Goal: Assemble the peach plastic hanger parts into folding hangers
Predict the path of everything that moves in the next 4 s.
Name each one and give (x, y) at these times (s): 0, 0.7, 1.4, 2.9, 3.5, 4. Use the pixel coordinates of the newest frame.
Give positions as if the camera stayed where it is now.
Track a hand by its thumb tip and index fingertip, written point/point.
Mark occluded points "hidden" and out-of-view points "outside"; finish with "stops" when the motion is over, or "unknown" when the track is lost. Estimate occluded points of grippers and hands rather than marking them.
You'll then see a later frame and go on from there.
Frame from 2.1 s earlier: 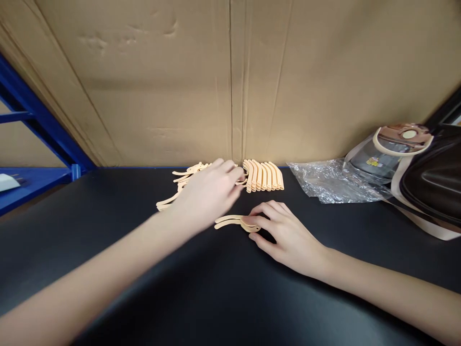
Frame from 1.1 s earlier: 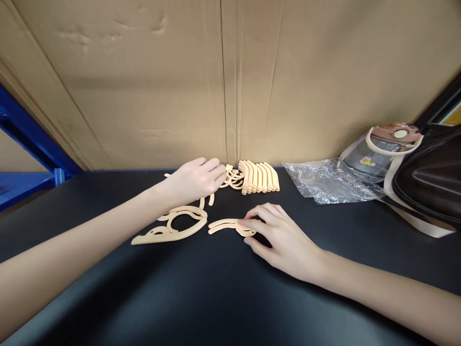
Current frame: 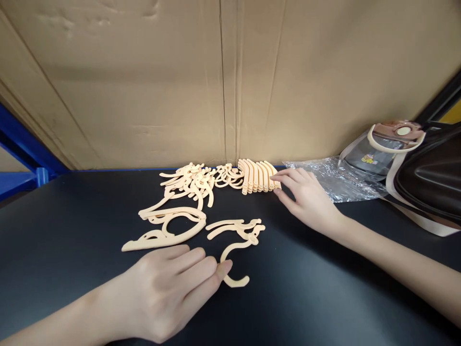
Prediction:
long peach hanger arm: hidden hidden hidden (282, 177) (288, 174) (253, 193)
long peach hanger arm: hidden hidden (277, 171) (287, 175) (290, 172) (254, 189)
notched peach hanger end piece: (235, 222) (235, 222) (235, 222) (235, 222) (235, 222) (238, 231)
notched peach hanger end piece: (237, 228) (237, 228) (237, 228) (237, 228) (237, 228) (238, 240)
left hand: (206, 280)/(227, 265) (211, 273)/(230, 266) (213, 269)/(230, 263) (213, 269)/(231, 266) (223, 253)/(236, 233) (216, 247)/(234, 239)
right hand: (277, 188)/(272, 182) (281, 184)/(275, 181) (283, 186)/(282, 186) (290, 183)/(294, 177) (295, 180)/(297, 172) (274, 205)/(275, 190)

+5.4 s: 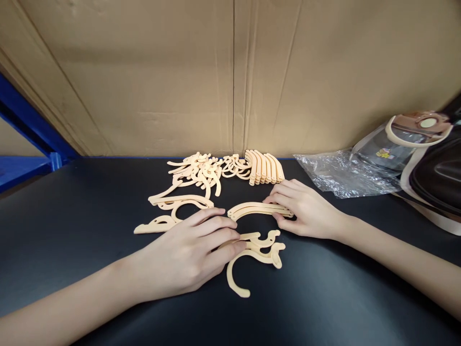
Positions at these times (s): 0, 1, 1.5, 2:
peach plastic hanger hook: (236, 257) (242, 270) (255, 283) (276, 179)
long peach hanger arm: (258, 210) (255, 213) (249, 219) (248, 221)
left hand: (235, 251)/(247, 250) (230, 225)/(234, 220) (232, 228)/(219, 227) (227, 219)/(217, 224)
right hand: (276, 213)/(267, 210) (258, 283)/(270, 271) (265, 275)/(269, 278) (284, 189)/(288, 202)

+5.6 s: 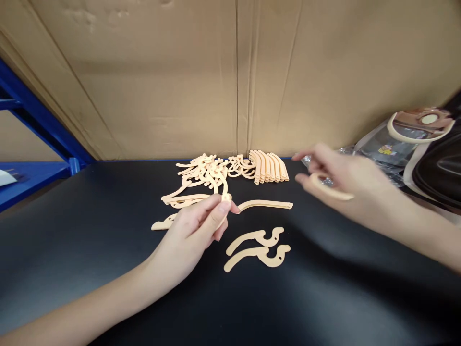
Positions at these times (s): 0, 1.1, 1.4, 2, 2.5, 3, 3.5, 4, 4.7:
peach plastic hanger hook: (326, 190) (272, 208) (270, 206) (274, 195) (273, 196) (270, 201) (273, 200) stops
long peach hanger arm: (223, 210) (232, 232) (232, 232) (232, 230) (246, 232) (252, 234) (253, 237) (252, 234) (248, 231)
left hand: (231, 200)/(238, 219) (253, 235)/(236, 237) (250, 233)/(223, 249) (248, 231)/(234, 235) (249, 235)/(247, 238) (254, 233)/(261, 225) (251, 234)/(258, 227) (256, 236)/(256, 225) (254, 234)/(247, 233)
right hand: (302, 176)/(299, 163) (260, 199)/(256, 205) (264, 196)/(251, 199) (264, 211)/(263, 217) (266, 209)/(267, 218) (266, 215)/(268, 225) (266, 216)/(265, 222) (265, 214)/(268, 220) (263, 215)/(270, 220)

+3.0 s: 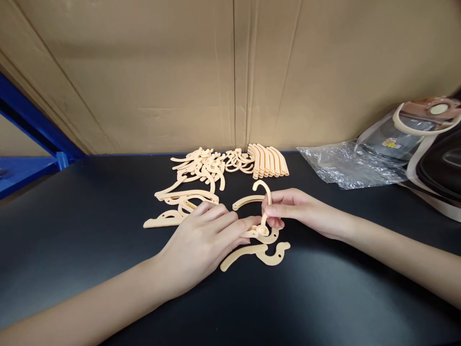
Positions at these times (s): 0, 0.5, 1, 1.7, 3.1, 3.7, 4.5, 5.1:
peach plastic hanger hook: (269, 196) (271, 196) (272, 193) (273, 193) (278, 198) (256, 189) (233, 182) (229, 188)
long peach hanger arm: (249, 233) (250, 235) (249, 232) (244, 229) (238, 231) (234, 228) (199, 258) (198, 257)
long peach hanger arm: (256, 198) (256, 198) (256, 198) (256, 198) (256, 198) (261, 198) (263, 200) (258, 208)
left hand: (250, 231)/(258, 222) (248, 233)/(256, 224) (253, 235)/(254, 222) (250, 232)/(244, 230) (243, 232)/(250, 208) (247, 235)/(249, 221) (241, 227)/(240, 200) (234, 201)/(241, 208)
right hand: (263, 212)/(266, 222) (263, 212)/(263, 219) (263, 210)/(266, 217) (261, 211)/(268, 216) (263, 214)/(275, 222) (264, 205)/(265, 216) (276, 199)/(259, 199) (259, 215)/(256, 213)

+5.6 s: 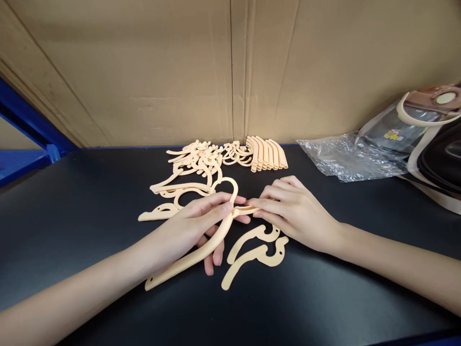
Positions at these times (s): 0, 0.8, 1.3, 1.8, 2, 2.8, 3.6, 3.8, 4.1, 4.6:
peach plastic hanger hook: (235, 186) (234, 189) (233, 188) (230, 186) (229, 187) (234, 189) (238, 193) (243, 197) (250, 186) (263, 171)
long peach hanger arm: (197, 255) (198, 263) (196, 263) (192, 260) (191, 262) (188, 268) (192, 268) (197, 269) (207, 266) (264, 217)
long peach hanger arm: (253, 210) (253, 213) (253, 215) (251, 220) (250, 222) (247, 229) (259, 194) (252, 194) (251, 182) (261, 165)
left hand: (235, 204)/(246, 203) (239, 208)/(235, 214) (244, 210)/(233, 217) (239, 209)/(226, 216) (237, 210)/(224, 218) (237, 211)/(224, 222) (250, 226)/(243, 235) (253, 241)/(251, 238) (250, 250)/(253, 221) (246, 228)/(250, 219)
right hand: (255, 212)/(249, 210) (257, 212)/(252, 211) (257, 214)/(252, 212) (256, 220)/(252, 215) (255, 224)/(253, 217) (252, 232)/(256, 225) (254, 217)/(254, 207) (257, 216)/(242, 210) (261, 202)/(252, 207) (278, 185)/(267, 180)

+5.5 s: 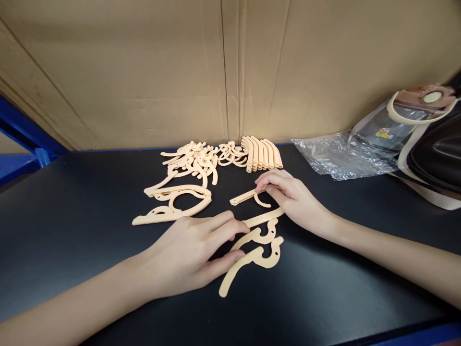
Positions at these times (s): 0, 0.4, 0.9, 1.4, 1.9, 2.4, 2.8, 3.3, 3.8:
peach plastic hanger hook: (261, 203) (262, 203) hidden hidden hidden hidden hidden (257, 194) (258, 196)
long peach hanger arm: (262, 218) (263, 217) (260, 215) (257, 214) (262, 213) (251, 222) (251, 218) (250, 226) (251, 229)
long peach hanger arm: (250, 194) (250, 194) (247, 196) (247, 196) (248, 196) (259, 193) (257, 186) stops
notched peach hanger end piece: (253, 234) (245, 239) (241, 239) (237, 234) (217, 216) (228, 215) (223, 217) (224, 230) (233, 229)
left hand: (241, 248)/(248, 236) (215, 250)/(251, 249) (237, 247)/(246, 245) (229, 227)/(234, 235) (236, 225)/(218, 221) (229, 214)/(225, 220) (224, 217)/(215, 232) (248, 236)/(219, 239) (246, 238)/(220, 235)
right hand: (268, 187)/(260, 196) (264, 192)/(258, 201) (261, 196)/(256, 204) (262, 200)/(255, 209) (249, 221)/(246, 218) (248, 227)/(249, 228) (250, 223)/(251, 222) (250, 230)/(253, 227) (251, 235)/(251, 231)

